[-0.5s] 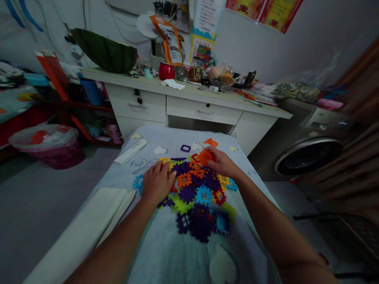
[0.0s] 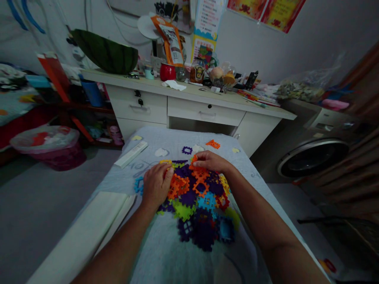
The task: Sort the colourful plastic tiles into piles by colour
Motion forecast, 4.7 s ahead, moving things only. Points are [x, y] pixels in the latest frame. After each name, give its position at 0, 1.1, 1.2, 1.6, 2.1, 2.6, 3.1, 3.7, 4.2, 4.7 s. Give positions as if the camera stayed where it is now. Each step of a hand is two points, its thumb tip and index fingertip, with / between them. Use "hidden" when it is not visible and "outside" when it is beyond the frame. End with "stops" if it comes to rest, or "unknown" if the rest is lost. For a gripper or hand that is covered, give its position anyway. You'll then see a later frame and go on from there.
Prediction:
orange triangular tile: [213, 144] [207, 147] [198, 159] hidden hidden hidden hidden hidden hidden hidden
left hand: [171, 169]/[173, 166] [176, 174]/[175, 169] [175, 172]/[174, 168] [177, 175]/[174, 170] [171, 175]/[174, 168] [178, 178]/[164, 168] [188, 192]/[177, 165] [194, 191]/[189, 166] [185, 181]/[187, 171] unknown
right hand: [192, 166]/[195, 169] [205, 151]/[204, 149] [201, 158]/[197, 153] [187, 154]/[184, 147] [196, 166]/[193, 159] [210, 172]/[218, 167] [200, 180]/[199, 169] [208, 183]/[203, 170] [217, 179]/[216, 177] [216, 244]/[214, 191]

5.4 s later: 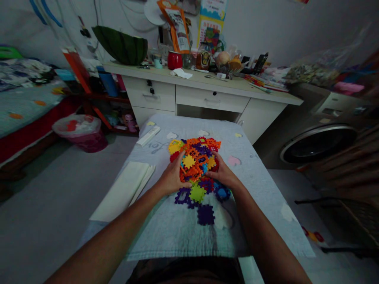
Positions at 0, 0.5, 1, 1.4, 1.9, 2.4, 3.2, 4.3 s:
left hand: [191, 185]/[185, 152] [199, 168]/[187, 146] [199, 155]/[192, 142] [184, 154]/[182, 145] [196, 180]/[203, 172] [200, 169]/[204, 168] [173, 151]/[174, 153] [196, 169]/[191, 148]
right hand: [205, 174]/[211, 151] [207, 169]/[210, 153] [216, 162]/[218, 151] [222, 156]/[223, 150] [208, 150]/[208, 143] [202, 137]/[203, 134] [211, 162]/[209, 161] [212, 155]/[216, 152]

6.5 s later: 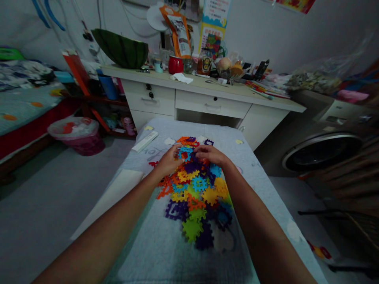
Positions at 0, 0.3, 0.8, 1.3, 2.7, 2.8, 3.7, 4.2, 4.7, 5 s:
pile of colourful plastic tiles: [194, 185] [194, 184] [194, 186] [198, 191] [198, 177] [199, 176] [196, 176] [192, 176] stops
right hand: [196, 155]/[194, 153] [190, 142]/[192, 136] [191, 155]/[186, 151] [211, 183]/[206, 164] [208, 163]/[211, 153] [211, 166]/[215, 153] [210, 199]/[201, 180] [200, 177]/[199, 174] [207, 154]/[209, 149] [210, 144]/[211, 142]

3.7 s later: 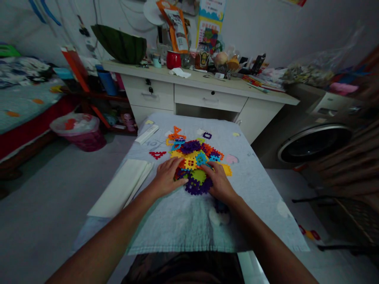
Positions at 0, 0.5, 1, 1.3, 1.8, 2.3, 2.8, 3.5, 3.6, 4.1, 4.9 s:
purple square frame tile: [207, 136] [207, 136] [207, 136] [207, 134] [197, 135] hidden hidden hidden hidden hidden hidden
left hand: [186, 178]/[183, 159] [178, 157]/[172, 153] [178, 146]/[178, 144] [180, 135]/[177, 129] [189, 140]/[189, 140] [192, 149]/[194, 150] [180, 193]/[174, 160] [185, 191]/[174, 158] [182, 198]/[174, 160] [185, 195]/[179, 159] [184, 174]/[175, 156]
right hand: [208, 183]/[201, 167] [199, 164]/[198, 162] [205, 144]/[207, 140] [208, 136]/[210, 134] [198, 140]/[197, 140] [203, 146]/[200, 146] [215, 151]/[215, 148] [210, 164]/[209, 149] [213, 186]/[217, 157] [217, 197]/[218, 176] [205, 161]/[204, 153]

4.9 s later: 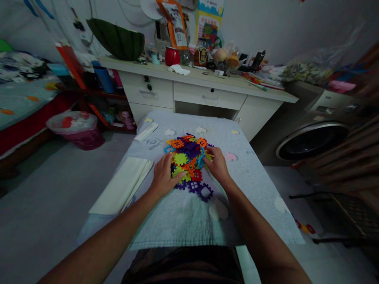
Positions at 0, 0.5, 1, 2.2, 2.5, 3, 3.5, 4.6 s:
pile of colourful plastic tiles: [189, 163] [192, 162] [190, 157] [187, 155] [188, 157] [185, 162] [189, 163] [192, 164]
left hand: [184, 172]/[175, 153] [187, 185]/[176, 155] [193, 184]/[185, 158] [179, 159]/[173, 147] [181, 161]/[177, 148] [177, 156]/[166, 143] [180, 160]/[174, 145] [181, 161]/[177, 148]
right hand: [205, 159]/[204, 150] [208, 201]/[208, 178] [199, 178]/[199, 173] [189, 129]/[190, 129] [183, 134]/[187, 138] [166, 141]/[167, 133] [181, 144]/[179, 143] [201, 156]/[199, 146]

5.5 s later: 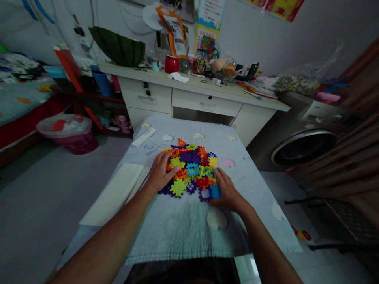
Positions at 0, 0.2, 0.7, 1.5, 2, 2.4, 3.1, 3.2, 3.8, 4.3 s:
pile of colourful plastic tiles: [191, 170] [190, 169] [185, 166] stops
folded white paper towel: [113, 192] [113, 192] [113, 192] [124, 185] [126, 182] [123, 177] [107, 168] [105, 168] [100, 172] [109, 171]
left hand: [178, 167]/[174, 154] [177, 167]/[174, 154] [178, 167]/[175, 156] [134, 183]/[125, 173] [132, 190]/[123, 175] [125, 184]/[119, 172] [103, 177]/[105, 167] [102, 177]/[103, 167] [101, 187]/[98, 165] [110, 185]/[106, 165]
right hand: [211, 203]/[213, 170] [211, 188]/[210, 169] [196, 167]/[194, 160] [200, 167]/[200, 159] [205, 166]/[201, 161] [209, 167]/[204, 163] [208, 166]/[205, 159] stops

